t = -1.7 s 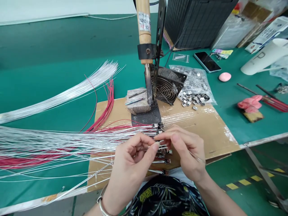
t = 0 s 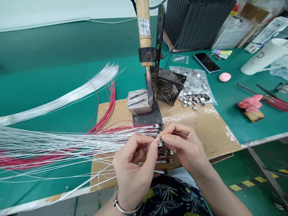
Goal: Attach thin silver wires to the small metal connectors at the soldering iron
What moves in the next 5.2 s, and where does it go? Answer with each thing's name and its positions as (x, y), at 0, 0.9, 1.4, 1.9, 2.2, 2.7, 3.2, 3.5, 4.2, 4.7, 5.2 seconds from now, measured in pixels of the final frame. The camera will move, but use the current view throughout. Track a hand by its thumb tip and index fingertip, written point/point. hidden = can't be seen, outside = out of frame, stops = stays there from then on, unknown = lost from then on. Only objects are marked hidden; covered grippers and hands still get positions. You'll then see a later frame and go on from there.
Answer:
thin silver solder wire: (184, 136) (185, 139) (186, 138) (185, 139) (186, 137) (185, 140) (185, 143) (186, 141) (188, 147) (187, 140) (187, 137)
small metal connector: (160, 137) (159, 135) (160, 135) (159, 134) (162, 128) (158, 133) (159, 136) (161, 133) (163, 132) (163, 137) (164, 139)
thin silver-white wires: (152, 141) (152, 139) (153, 139) (152, 138) (152, 135) (152, 137) (151, 136) (152, 140) (153, 138) (153, 142) (154, 146)
left hand: (156, 142)/(156, 146) (157, 139)/(157, 145) (158, 139)/(158, 146) (157, 138)/(157, 145) (155, 135)/(154, 145) (158, 137)/(156, 145) (153, 135)/(152, 145) (157, 140)/(154, 139) (156, 139)/(157, 142) (159, 141)/(160, 144) (158, 144)/(160, 146)
right hand: (162, 135)/(163, 140) (161, 135)/(161, 139) (161, 133)/(162, 141) (161, 132)/(163, 141) (166, 128)/(163, 132) (160, 133)/(159, 138) (162, 135)/(161, 140) (160, 134)/(161, 139) (170, 139)/(163, 134) (167, 136)/(163, 138) (165, 137)/(168, 143)

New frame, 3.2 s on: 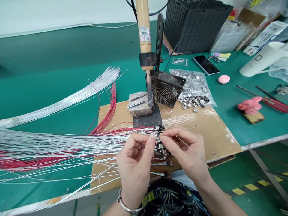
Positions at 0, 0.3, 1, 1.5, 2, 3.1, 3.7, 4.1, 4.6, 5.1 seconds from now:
thin silver solder wire: (185, 145) (186, 143) (188, 149) (187, 141) (187, 139) (188, 140) (190, 139) (189, 148) (186, 144) (186, 143)
small metal connector: (160, 137) (161, 135) (163, 134) (163, 139) (164, 140) (162, 138) (168, 131) (163, 134) (164, 137) (163, 140)
thin silver-white wires: (152, 137) (152, 142) (154, 140) (154, 143) (155, 147) (154, 146) (151, 140) (151, 139) (152, 141) (152, 148)
left hand: (153, 137)/(152, 146) (157, 142)/(155, 140) (157, 140)/(157, 144) (160, 143)/(160, 146) (159, 146)/(160, 148) (160, 141)/(160, 146) (155, 138)/(154, 142) (154, 137)/(154, 140) (154, 139)/(155, 142) (154, 145)/(155, 146)
right hand: (163, 137)/(161, 142) (160, 136)/(161, 141) (170, 141)/(163, 136) (167, 138)/(163, 139) (166, 139)/(168, 144) (163, 137)/(165, 144) (171, 132)/(167, 133) (170, 138)/(162, 136) (167, 137)/(164, 145) (167, 137)/(163, 143)

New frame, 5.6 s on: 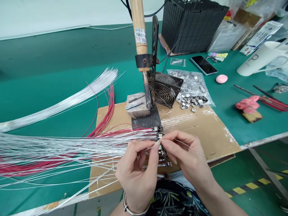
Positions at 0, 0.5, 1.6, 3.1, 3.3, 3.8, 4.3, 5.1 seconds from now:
thin silver solder wire: (184, 144) (184, 143) (213, 120) (184, 137) (184, 137) (184, 137) (183, 142) (185, 136)
small metal connector: (160, 141) (160, 139) (192, 110) hidden hidden hidden hidden hidden
thin silver-white wires: (151, 148) (154, 152) (150, 139) (145, 141) (145, 141) (145, 140) (144, 138) (145, 143)
left hand: (155, 147)/(156, 147) (156, 146)/(156, 148) (153, 139)/(153, 139) (155, 138)/(155, 140) (154, 138)/(155, 141) (156, 137)/(155, 141) (153, 135)/(152, 137) (156, 137)/(156, 142)
right hand: (162, 141)/(162, 146) (162, 138)/(163, 146) (194, 112)/(194, 111) (159, 133)/(158, 134) (160, 133)/(158, 134) (160, 132)/(158, 134) (160, 136)/(159, 135) (162, 133)/(161, 135)

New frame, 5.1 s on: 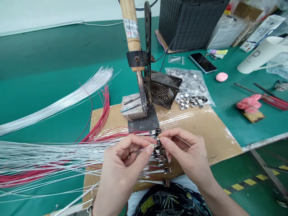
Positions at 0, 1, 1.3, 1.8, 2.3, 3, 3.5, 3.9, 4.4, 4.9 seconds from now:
thin silver solder wire: (185, 142) (184, 146) (186, 148) (175, 143) (177, 133) (178, 132) (178, 132) (179, 132) stops
small metal connector: (158, 142) (157, 142) (154, 137) (148, 124) (147, 116) stops
thin silver-white wires: (142, 150) (142, 149) (141, 141) (137, 128) (135, 118) stops
left hand: (153, 143)/(153, 149) (154, 143)/(154, 149) (150, 137)/(149, 141) (147, 126)/(145, 129) (146, 118)/(143, 120) stops
right hand: (160, 139)/(159, 140) (163, 138)/(157, 141) (175, 133)/(168, 129) (159, 132)/(161, 138) (158, 125)/(160, 129) (158, 122)/(160, 126) (158, 122)/(160, 126) (157, 123)/(159, 127) stops

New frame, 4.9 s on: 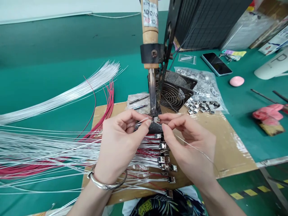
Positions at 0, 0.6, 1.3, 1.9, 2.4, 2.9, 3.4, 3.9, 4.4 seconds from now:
thin silver solder wire: (190, 145) (189, 146) (188, 146) (187, 146) (202, 152) (199, 159) (199, 159) (193, 156) (190, 152)
small metal connector: (156, 119) (155, 120) (156, 120) (156, 121) (163, 147) (166, 150) (166, 150) hidden hidden
thin silver-white wires: (142, 121) (142, 121) (142, 122) (143, 123) (145, 152) hidden hidden hidden hidden
small metal connector: hidden hidden hidden hidden hidden hidden (166, 155) (162, 152) (161, 148)
left hand: (153, 121)/(151, 122) (152, 122)/(151, 123) (152, 123)/(152, 124) (153, 124)/(152, 125) (154, 148)/(156, 153) (152, 172)/(159, 173) (152, 159)/(154, 166) (160, 155)/(154, 166) (159, 147)/(155, 158)
right hand: (164, 128)/(166, 132) (164, 128)/(165, 133) (163, 127)/(164, 132) (164, 126)/(165, 130) (180, 129)/(169, 152) (168, 146)/(174, 167) (170, 151)/(170, 160) (165, 149)/(167, 159) (164, 145)/(166, 155)

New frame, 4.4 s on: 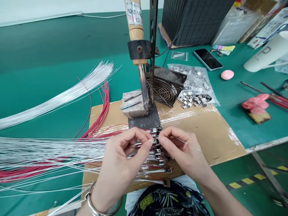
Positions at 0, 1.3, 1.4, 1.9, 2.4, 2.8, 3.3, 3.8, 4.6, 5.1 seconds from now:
thin silver solder wire: (182, 142) (180, 137) (180, 137) (187, 140) (182, 136) (182, 133) (183, 131) stops
small metal connector: (156, 140) (155, 137) (155, 136) (151, 127) (149, 119) (148, 116) (149, 114) stops
thin silver-white wires: (140, 143) (139, 141) (139, 140) (135, 131) (133, 124) (132, 121) (133, 119) stops
left hand: (154, 139)/(150, 149) (153, 136)/(150, 145) (152, 135)/(149, 144) (148, 126)/(144, 133) (147, 119)/(143, 125) (146, 116)/(142, 123) (146, 113)/(143, 118) stops
right hand: (158, 137)/(161, 147) (156, 134)/(159, 143) (158, 132)/(158, 141) (170, 127)/(171, 136) (160, 126)/(163, 132) (160, 123)/(163, 129) (160, 121)/(162, 126) stops

